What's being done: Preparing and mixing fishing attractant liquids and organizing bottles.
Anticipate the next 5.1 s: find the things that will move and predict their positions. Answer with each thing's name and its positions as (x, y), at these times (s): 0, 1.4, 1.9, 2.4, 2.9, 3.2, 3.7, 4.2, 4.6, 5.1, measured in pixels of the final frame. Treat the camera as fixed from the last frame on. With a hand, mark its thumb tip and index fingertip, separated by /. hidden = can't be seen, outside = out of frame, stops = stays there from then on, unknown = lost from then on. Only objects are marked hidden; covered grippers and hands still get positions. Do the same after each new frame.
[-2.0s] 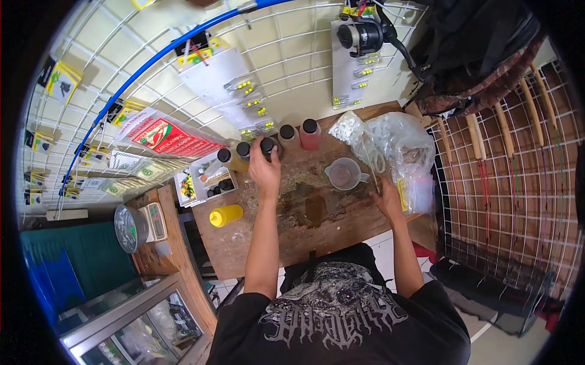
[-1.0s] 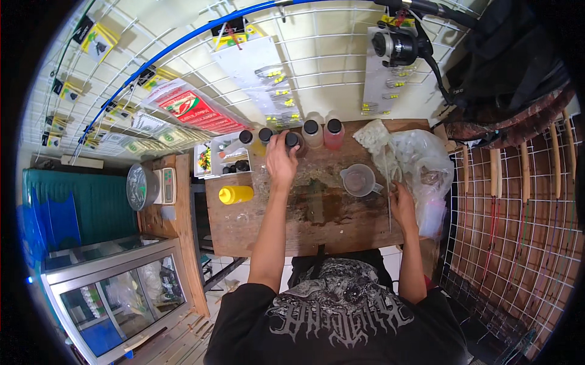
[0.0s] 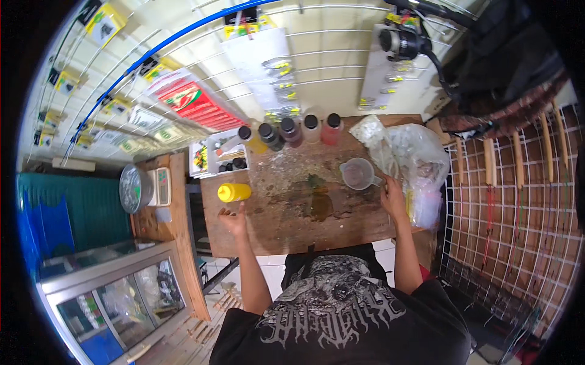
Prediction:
clear plastic measuring cup: (357, 173) (359, 180) (333, 195) (306, 203) (307, 212) (315, 217) (313, 225) (298, 238) (286, 241) (286, 235)
thin translucent stirring stick: (386, 189) (394, 190) (352, 195) (320, 200) (323, 198) (329, 202) (326, 218) (311, 222) (293, 229) (291, 213)
left hand: (241, 202)/(226, 209) (359, 196)/(354, 167) (337, 212)/(324, 181) (319, 219)/(303, 187) (319, 224)/(301, 195) (328, 227)/(307, 202) (331, 232)/(303, 210) (315, 244)/(286, 219) (303, 247)/(278, 223) (303, 241)/(275, 217)
right hand: (385, 189)/(385, 176) (391, 190)/(389, 187) (350, 196)/(349, 193) (319, 200)/(320, 199) (317, 205)/(320, 202) (325, 207)/(328, 202) (324, 220)/(325, 215) (307, 233)/(307, 227) (290, 241)/(292, 236) (289, 227)/(293, 224)

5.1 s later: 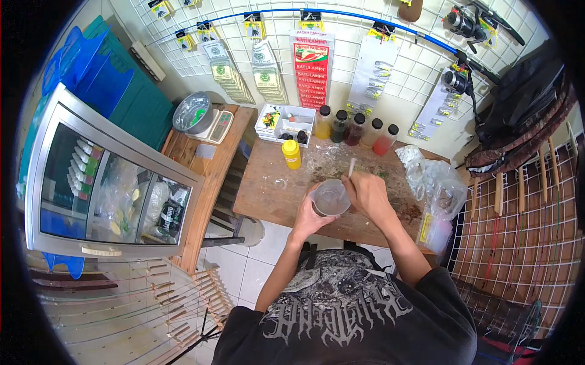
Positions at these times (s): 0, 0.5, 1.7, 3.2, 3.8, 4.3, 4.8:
thin translucent stirring stick: (350, 173) (348, 177) (349, 180) (345, 184) (345, 186) (344, 189) (346, 191)

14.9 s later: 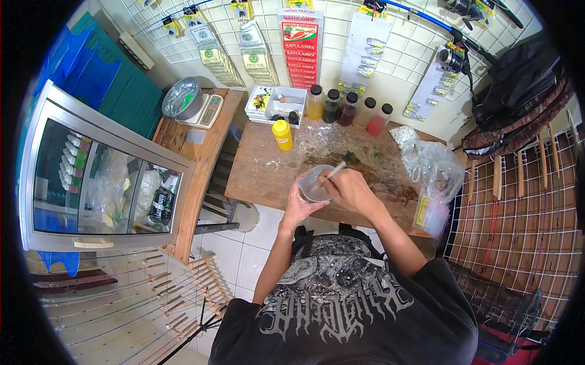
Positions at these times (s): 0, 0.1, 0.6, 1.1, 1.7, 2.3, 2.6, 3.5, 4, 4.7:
thin translucent stirring stick: (329, 175) (334, 169) (331, 178) (334, 175) (336, 175) (336, 174) (338, 174) stops
left hand: (329, 203)/(312, 172) (328, 204)/(311, 174) (328, 201)/(305, 174) (328, 202)/(306, 171) (328, 201)/(305, 168) (328, 200)/(306, 168) (326, 200)/(304, 168) (326, 199)/(299, 170) stops

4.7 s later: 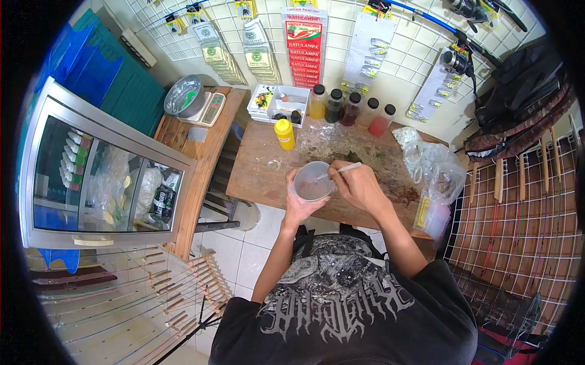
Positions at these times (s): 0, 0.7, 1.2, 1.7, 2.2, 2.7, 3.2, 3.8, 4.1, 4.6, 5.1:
clear plastic measuring cup: (314, 182) (315, 181) (317, 183) (316, 182) (311, 187) (312, 183) (321, 175) (322, 172) (322, 172) (321, 172) (317, 169)
thin translucent stirring stick: (341, 170) (335, 170) (333, 166) (335, 169) (327, 179) (337, 178) (347, 161) stops
left hand: (329, 198)/(300, 169) (328, 200)/(303, 167) (329, 202)/(306, 169) (325, 202)/(306, 169) (317, 207)/(300, 171) (319, 202)/(302, 168) (329, 193)/(309, 161) (335, 191)/(312, 160) (333, 189)/(310, 160) (333, 189)/(310, 160) (332, 187)/(301, 159)
right hand: (331, 176)/(332, 176) (328, 176)/(331, 177) (328, 174)/(332, 175) (329, 173)/(331, 173) (323, 182)/(325, 182) (328, 175)/(329, 176) (336, 167)/(340, 167) (339, 162)/(343, 161) (340, 159)/(345, 163) (338, 157)/(339, 158) (338, 159)/(339, 161)

